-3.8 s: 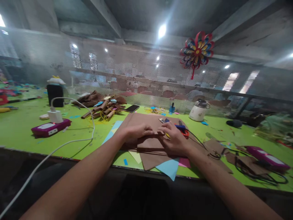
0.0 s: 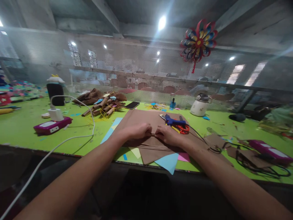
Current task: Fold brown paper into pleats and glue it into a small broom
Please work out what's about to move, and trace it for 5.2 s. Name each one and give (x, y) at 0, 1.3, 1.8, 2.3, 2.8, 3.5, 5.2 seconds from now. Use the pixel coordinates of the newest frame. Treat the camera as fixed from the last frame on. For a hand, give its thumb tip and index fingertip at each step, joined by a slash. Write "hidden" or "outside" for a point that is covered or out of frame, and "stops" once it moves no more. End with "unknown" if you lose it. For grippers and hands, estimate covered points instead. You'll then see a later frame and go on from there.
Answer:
small pleated brown paper sheet: (153, 138) (154, 138) (155, 138) (153, 139) (151, 138) (151, 140) (160, 133)
right hand: (156, 136)/(157, 137) (161, 138)/(162, 139) (164, 139)/(162, 141) (164, 138)/(159, 140) (157, 137)/(156, 138) (156, 133)/(154, 130) (165, 128)/(165, 128)

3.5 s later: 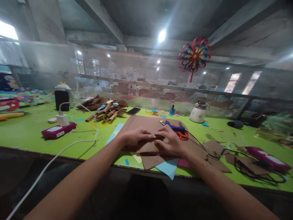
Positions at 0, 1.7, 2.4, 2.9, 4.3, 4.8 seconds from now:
small pleated brown paper sheet: (152, 144) (160, 138) (165, 138) (160, 137) (155, 143) (155, 142)
right hand: (157, 138)/(155, 135) (165, 133)/(166, 134) (170, 138)/(161, 129) (162, 137)/(159, 137) (159, 142)/(159, 144) (164, 143)/(161, 145)

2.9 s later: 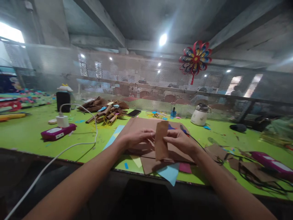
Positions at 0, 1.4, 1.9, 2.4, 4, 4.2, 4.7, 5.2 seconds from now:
small pleated brown paper sheet: (161, 140) (156, 146) (156, 146) (156, 146) (155, 142) stops
left hand: (155, 135)/(158, 139) (153, 143)/(153, 146) (145, 143)/(151, 146) (142, 143)/(147, 147) (157, 142)/(158, 146) (158, 142)/(158, 146) unknown
right hand: (163, 141)/(160, 141) (160, 145)/(159, 148) (165, 146)/(162, 148) (167, 148)/(165, 149) (160, 143)/(155, 138) (159, 142)/(159, 145) (163, 140)/(163, 141) (162, 142)/(163, 146)

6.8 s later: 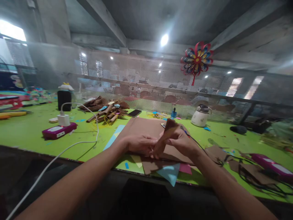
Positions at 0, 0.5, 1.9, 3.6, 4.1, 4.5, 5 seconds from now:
small pleated brown paper sheet: (164, 138) (156, 149) (157, 147) (153, 143) (156, 141) (159, 140) (160, 142)
left hand: (158, 141)/(160, 148) (156, 144)/(154, 146) unknown
right hand: (165, 143)/(161, 140) (159, 148)/(162, 150) (164, 148)/(162, 150) (166, 143)/(164, 144) (164, 143)/(160, 139) (161, 141)/(163, 144) (163, 142)/(168, 147)

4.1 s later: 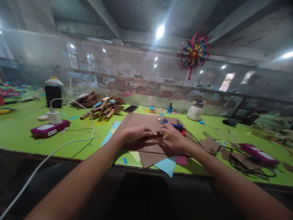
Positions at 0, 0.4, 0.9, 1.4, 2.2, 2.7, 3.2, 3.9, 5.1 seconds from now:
small pleated brown paper sheet: (153, 136) (156, 135) (157, 136) (156, 136) (155, 134) (163, 127) (161, 131) (152, 138) (154, 140)
left hand: (155, 135)/(153, 140) (156, 134)/(153, 139) (157, 136)/(151, 142) (153, 135)/(148, 141) (152, 134)/(145, 138) (153, 128)/(149, 132) (155, 131)/(157, 135) (152, 139)/(151, 140) (147, 139)/(149, 142)
right hand: (161, 137)/(157, 134) (158, 136)/(160, 139) (160, 137)/(164, 141) (161, 137)/(163, 140) (161, 135)/(168, 139) (164, 133)/(158, 123) (162, 132)/(159, 131) (154, 140)/(152, 141) (157, 140)/(159, 141)

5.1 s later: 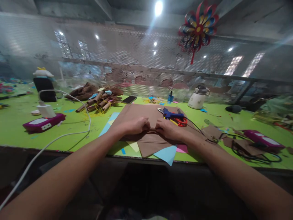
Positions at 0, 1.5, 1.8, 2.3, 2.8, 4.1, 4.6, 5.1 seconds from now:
small pleated brown paper sheet: (153, 130) (149, 129) (150, 130) (152, 131) (150, 126) (155, 124) stops
left hand: (145, 129)/(148, 132) (147, 128)/(144, 130) (142, 129)/(143, 131) (142, 131)/(143, 133) (153, 122)/(149, 129) (155, 129)/(155, 128) (157, 127)/(154, 131) (153, 126)/(152, 130)
right hand: (156, 130)/(158, 131) (152, 129)/(153, 131) (159, 131)/(159, 133) (163, 132)/(162, 134) (161, 127)/(160, 129) (158, 125)/(157, 126) (157, 126)/(156, 129) (157, 123)/(165, 128)

